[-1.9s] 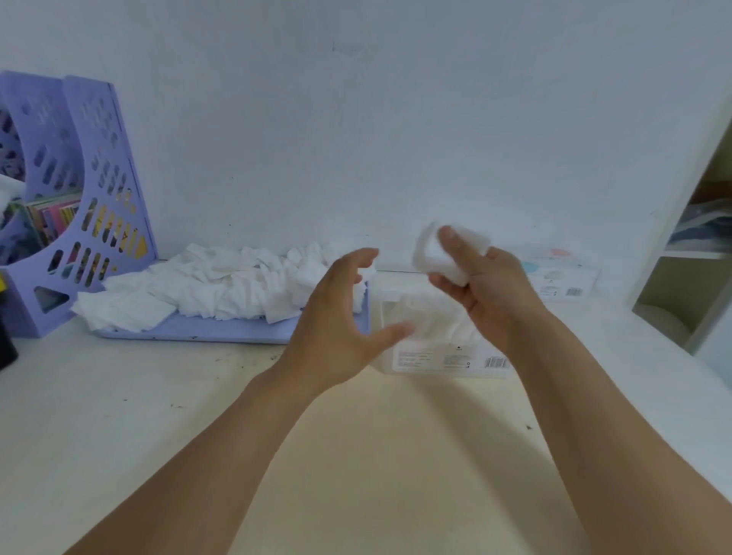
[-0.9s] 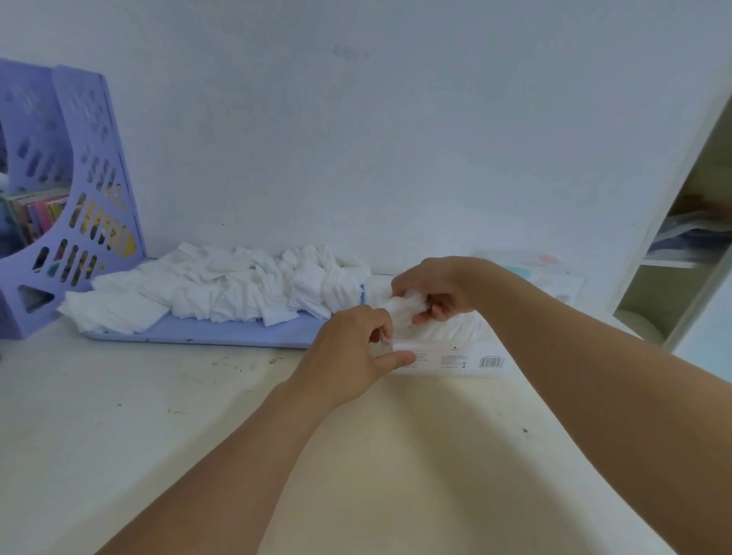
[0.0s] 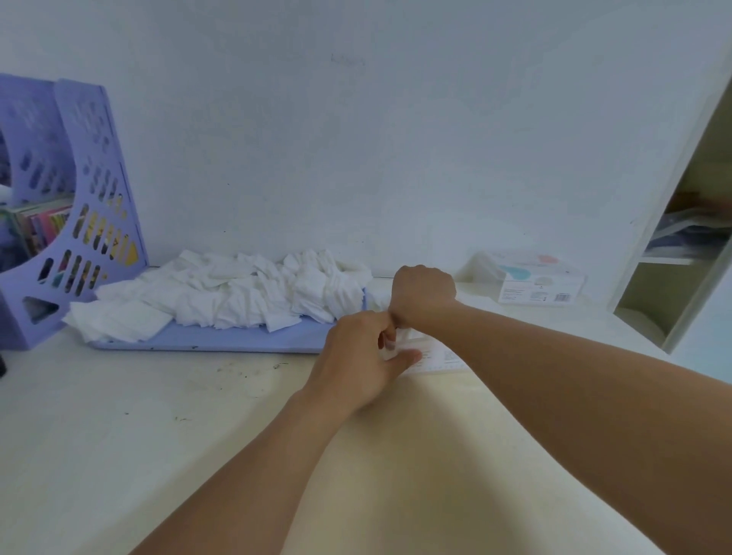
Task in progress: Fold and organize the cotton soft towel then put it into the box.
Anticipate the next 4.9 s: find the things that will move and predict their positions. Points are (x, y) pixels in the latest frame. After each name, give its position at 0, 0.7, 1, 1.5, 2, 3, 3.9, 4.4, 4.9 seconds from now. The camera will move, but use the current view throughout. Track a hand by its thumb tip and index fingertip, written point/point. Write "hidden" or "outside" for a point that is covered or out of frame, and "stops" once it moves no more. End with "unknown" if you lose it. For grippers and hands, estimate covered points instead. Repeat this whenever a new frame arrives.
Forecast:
folded white cotton towel stack: (121, 320) (121, 320) (121, 320) (124, 316) (188, 291) (426, 285) (413, 298) (410, 299) (409, 289)
left hand: (418, 354)/(392, 348) (386, 309)/(380, 307) (218, 272)/(222, 272) (133, 302)/(86, 298) (197, 295)/(178, 271) (366, 287)/(380, 283) (387, 281)/(396, 284) (379, 291)/(390, 291) (377, 290)/(385, 289)
right hand: (409, 307)/(409, 303) (377, 287)/(401, 260) (258, 295)/(246, 302) (141, 350)/(149, 331) (188, 293)/(207, 265) (442, 284)/(427, 279) (417, 300)/(415, 283) (419, 301)/(424, 290) (423, 283)/(429, 280)

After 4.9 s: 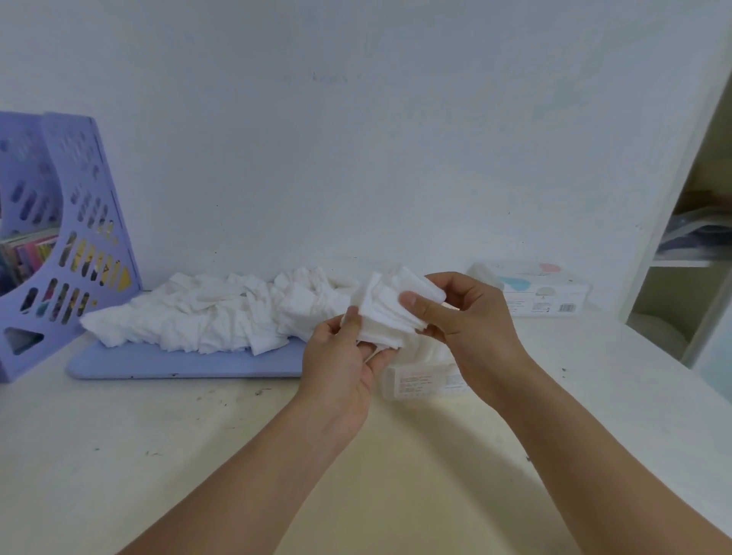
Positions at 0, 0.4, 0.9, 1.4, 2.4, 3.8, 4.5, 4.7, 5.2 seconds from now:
folded white cotton towel stack: (392, 307) (397, 312) (393, 314) (399, 321) (473, 283) (386, 319) hidden hidden hidden
clear plastic box with barcode label: (426, 370) (426, 370) (426, 370) (426, 370) (426, 370) (436, 357) (437, 355) (438, 350) (438, 347)
left hand: (360, 309)/(369, 307) (376, 307)/(379, 301) (380, 308)/(380, 306) (387, 310)/(396, 297) (391, 326)/(370, 304) (421, 353)/(404, 357) (408, 367)/(415, 343) (403, 360)/(412, 342) (403, 361)/(411, 333)
right hand: (406, 300)/(413, 296) (405, 305)/(411, 302) (402, 305)/(406, 307) (407, 274)/(410, 253) (469, 261)/(468, 277) (400, 336)/(416, 327) (411, 344)/(413, 340) (408, 344)/(419, 332) (396, 284)/(395, 260)

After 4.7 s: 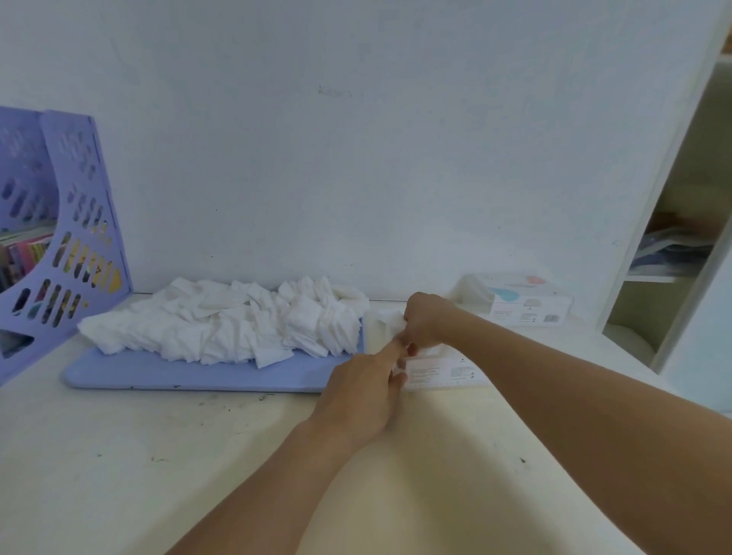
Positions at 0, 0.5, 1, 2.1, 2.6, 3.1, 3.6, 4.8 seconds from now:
thick bunch of white cotton towels: hidden hidden hidden (304, 324) (304, 324) (304, 324) (287, 318) (349, 287)
left hand: (404, 367)/(412, 349) (403, 368)/(411, 341) (402, 371)/(409, 348) (398, 364)/(390, 334) (249, 326)/(266, 315) (243, 330)/(252, 305) (259, 337)/(272, 291) (311, 276)/(317, 289)
right hand: (405, 352)/(417, 340) (397, 294)/(396, 270) (368, 308)/(371, 294) (381, 327)/(411, 300) (309, 353)/(325, 311) (311, 342)/(320, 321) (313, 338)/(320, 330) (368, 276)/(360, 273)

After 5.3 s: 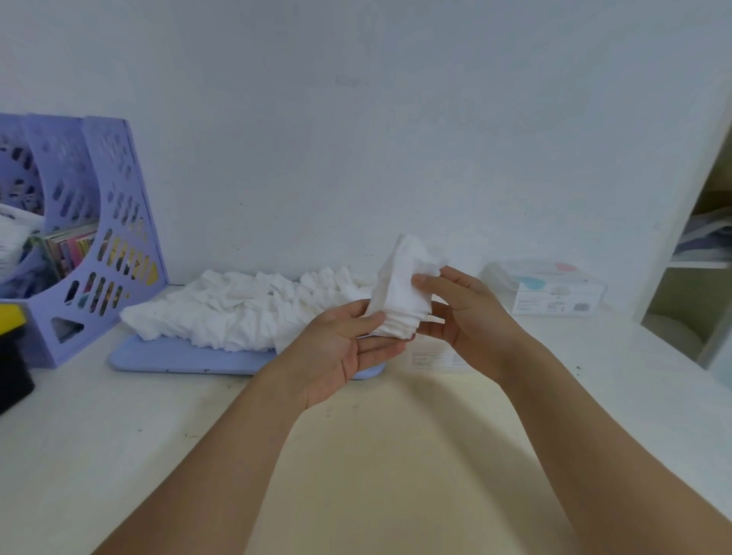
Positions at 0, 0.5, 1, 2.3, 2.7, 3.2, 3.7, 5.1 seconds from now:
thick bunch of white cotton towels: (404, 291) (404, 299) (394, 301) (377, 302) (381, 298) (370, 291) (372, 296) (374, 328)
left hand: (383, 315)/(398, 306) (388, 312)/(401, 315) (373, 295)/(381, 280) (371, 301)/(370, 294) (390, 291)/(379, 295) (372, 307)/(366, 283) (370, 333)/(386, 286) (384, 300)/(395, 308)
right hand: (415, 282)/(402, 280) (411, 289)/(399, 286) (404, 305)/(389, 306) (388, 298)/(399, 319) (396, 289)/(407, 309) (383, 303)/(383, 273) (372, 334)/(383, 251) (369, 350)/(371, 291)

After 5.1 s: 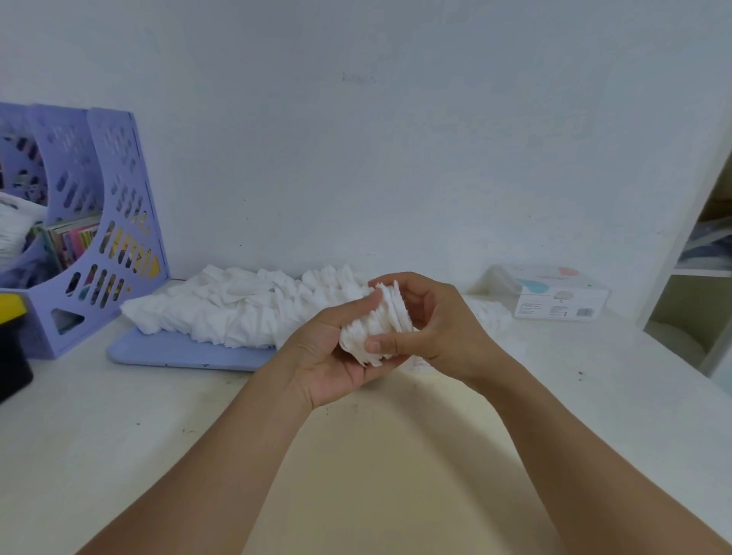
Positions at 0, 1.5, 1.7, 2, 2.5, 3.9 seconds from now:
left hand: (386, 299)/(397, 308) (383, 299)/(393, 310) (381, 299)/(392, 305) (389, 302)/(384, 307) (389, 318)/(392, 310) (377, 294)/(384, 295)
right hand: (370, 349)/(373, 290) (386, 327)/(377, 290) (388, 312)/(375, 288) (397, 305)/(376, 283) (404, 291)/(387, 271) (391, 296)/(374, 309)

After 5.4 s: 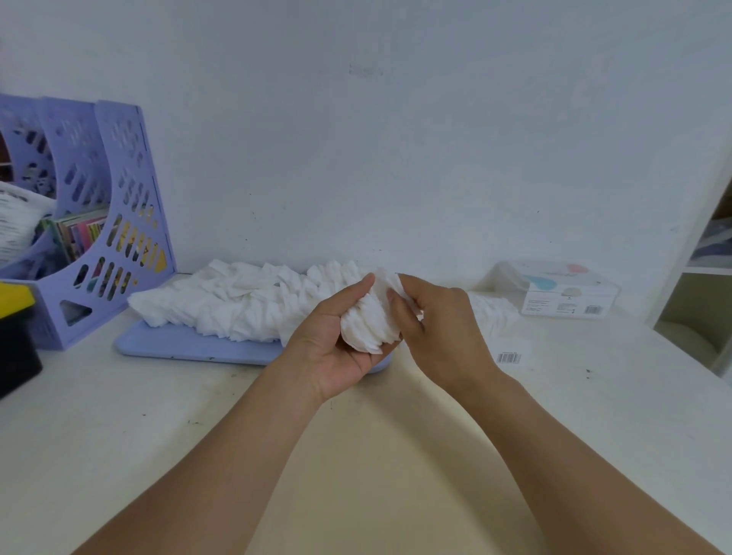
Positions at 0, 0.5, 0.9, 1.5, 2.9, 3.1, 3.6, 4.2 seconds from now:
thick bunch of white cotton towels: (373, 317) (377, 326) (382, 323) (387, 316) (386, 309) (387, 311) (389, 310) (417, 297)
left hand: (383, 285)/(394, 286) (390, 291)/(401, 300) (393, 288)/(409, 304) (385, 281)/(412, 297) (373, 317)/(416, 296) (370, 322)/(416, 296) (369, 319)/(421, 290) (363, 320)/(371, 309)
right hand: (394, 292)/(406, 316) (357, 340)/(373, 265) (370, 341)/(370, 272) (377, 328)/(378, 274) (365, 344)/(373, 272) (369, 334)/(375, 270) (377, 330)/(379, 272) (404, 293)/(392, 284)

